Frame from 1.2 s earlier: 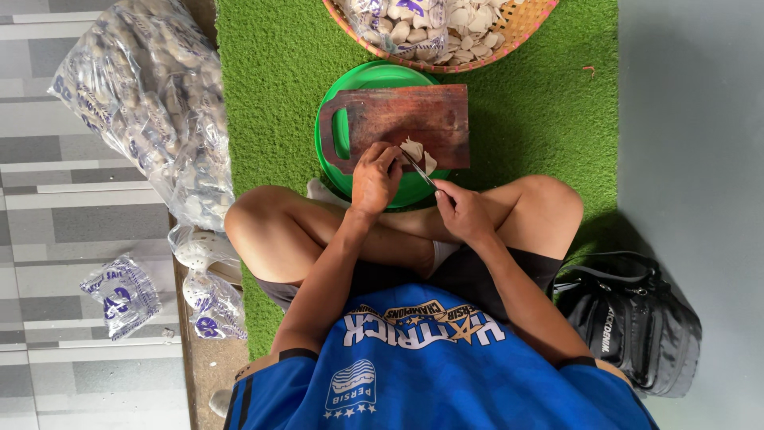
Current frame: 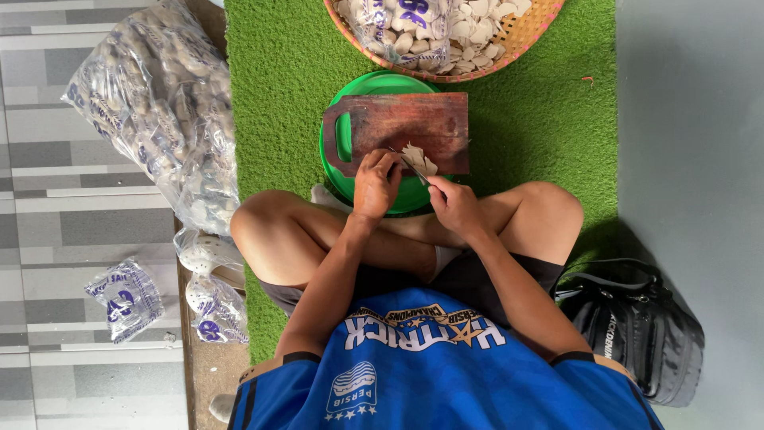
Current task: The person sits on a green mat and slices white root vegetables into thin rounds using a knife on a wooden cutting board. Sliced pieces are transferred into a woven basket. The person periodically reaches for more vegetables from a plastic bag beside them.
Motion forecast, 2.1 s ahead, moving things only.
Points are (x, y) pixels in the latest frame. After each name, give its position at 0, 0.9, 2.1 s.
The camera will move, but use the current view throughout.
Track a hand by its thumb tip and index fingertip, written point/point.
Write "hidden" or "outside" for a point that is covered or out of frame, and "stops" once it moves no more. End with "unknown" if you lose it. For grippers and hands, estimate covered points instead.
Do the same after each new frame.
small kitchen knife: (419, 174) (426, 184) (494, 143)
left hand: (397, 166)/(398, 157) (397, 166)/(398, 159) (414, 182)/(418, 170)
right hand: (429, 186)/(426, 174) (434, 195)/(435, 189) (494, 172)/(493, 163)

